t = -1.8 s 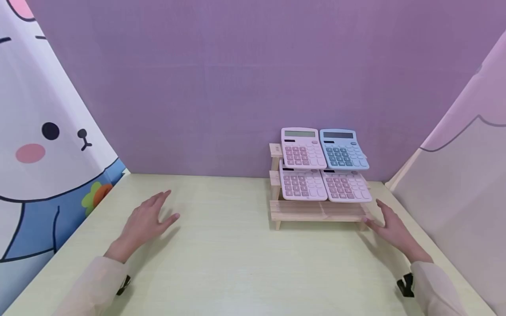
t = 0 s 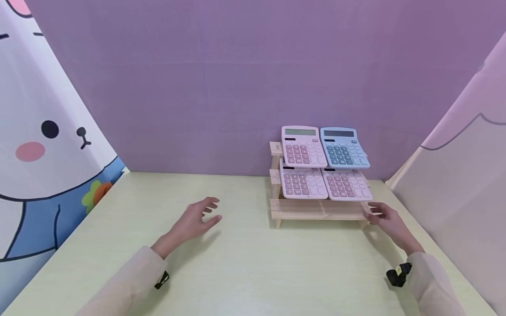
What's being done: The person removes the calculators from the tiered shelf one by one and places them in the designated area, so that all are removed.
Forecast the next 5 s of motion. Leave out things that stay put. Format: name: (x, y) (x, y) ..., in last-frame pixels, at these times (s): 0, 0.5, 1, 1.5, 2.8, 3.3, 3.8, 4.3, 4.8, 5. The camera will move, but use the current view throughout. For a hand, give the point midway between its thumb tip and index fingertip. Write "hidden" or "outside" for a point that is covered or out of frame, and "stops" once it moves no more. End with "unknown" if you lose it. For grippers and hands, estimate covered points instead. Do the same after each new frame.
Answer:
left hand: (219, 210) (237, 210) (249, 207) (259, 202) (272, 205) stops

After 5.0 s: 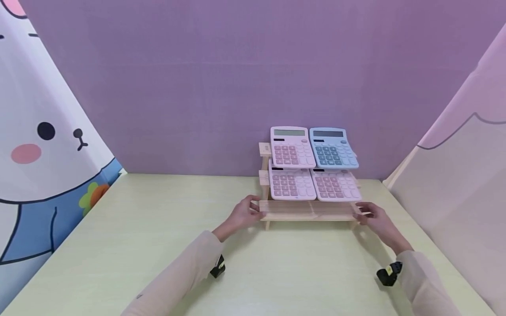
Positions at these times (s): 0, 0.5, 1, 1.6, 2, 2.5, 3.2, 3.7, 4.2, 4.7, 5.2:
right hand: (355, 210) (354, 210) (354, 210) (353, 210) (354, 210) (354, 210) (354, 210) (355, 210) (358, 210) (368, 200) (371, 186)

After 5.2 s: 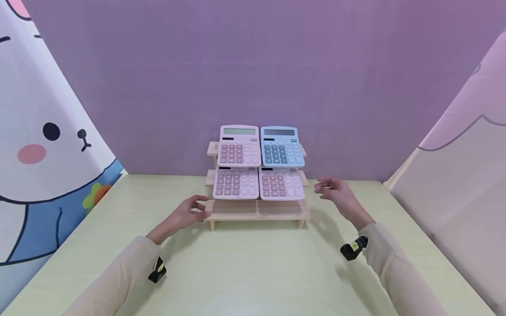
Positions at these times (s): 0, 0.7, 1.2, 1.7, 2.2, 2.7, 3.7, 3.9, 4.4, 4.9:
blue calculator: (282, 147) (282, 147) (282, 147) (282, 147) (282, 147) (282, 147) (284, 147) (284, 146) (289, 146) (298, 146)
right hand: (317, 185) (307, 172) (302, 165) (301, 162) (301, 161) (300, 161) (302, 161) (302, 161) (307, 161) (317, 163)

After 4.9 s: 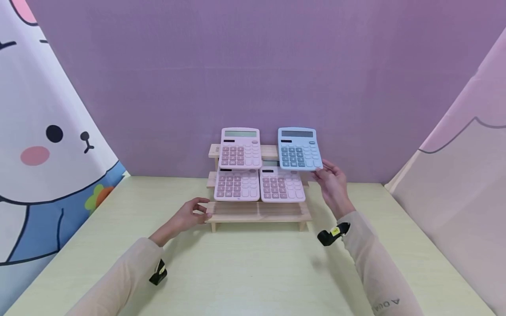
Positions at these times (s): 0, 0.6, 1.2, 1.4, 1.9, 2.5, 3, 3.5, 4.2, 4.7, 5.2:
blue calculator: (299, 148) (315, 152) (329, 157) (330, 159) (329, 169) (326, 183) (324, 189) (323, 192) stops
right hand: (317, 164) (332, 168) (347, 174) (348, 176) (347, 186) (343, 198) (342, 202) (341, 204) (341, 204) (341, 207) (342, 209)

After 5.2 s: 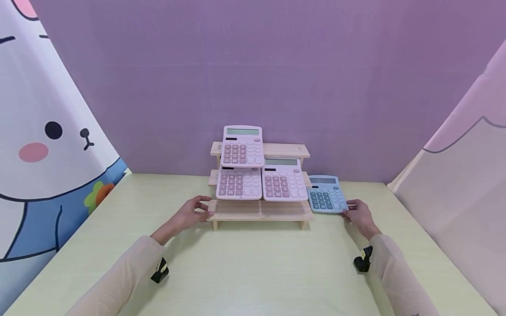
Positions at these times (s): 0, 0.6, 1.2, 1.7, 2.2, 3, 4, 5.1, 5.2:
right hand: (345, 209) (345, 209) (347, 208) (343, 201) (333, 197) (317, 186) (288, 174) (262, 163) (261, 162)

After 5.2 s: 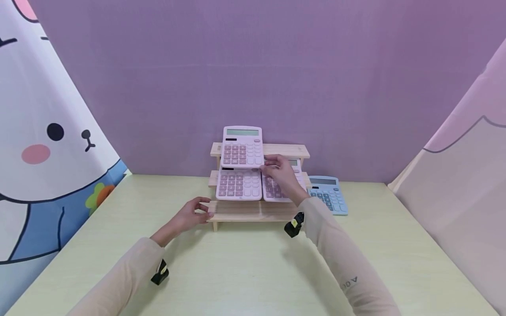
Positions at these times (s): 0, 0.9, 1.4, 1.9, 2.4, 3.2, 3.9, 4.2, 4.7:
pink calculator: (242, 147) (243, 147) (242, 146) (243, 147) (246, 148) (255, 146) (267, 147) (275, 149) (285, 150)
right hand: (261, 163) (259, 161) (259, 160) (261, 159) (263, 160) (273, 160) (285, 162) (293, 163) (304, 165)

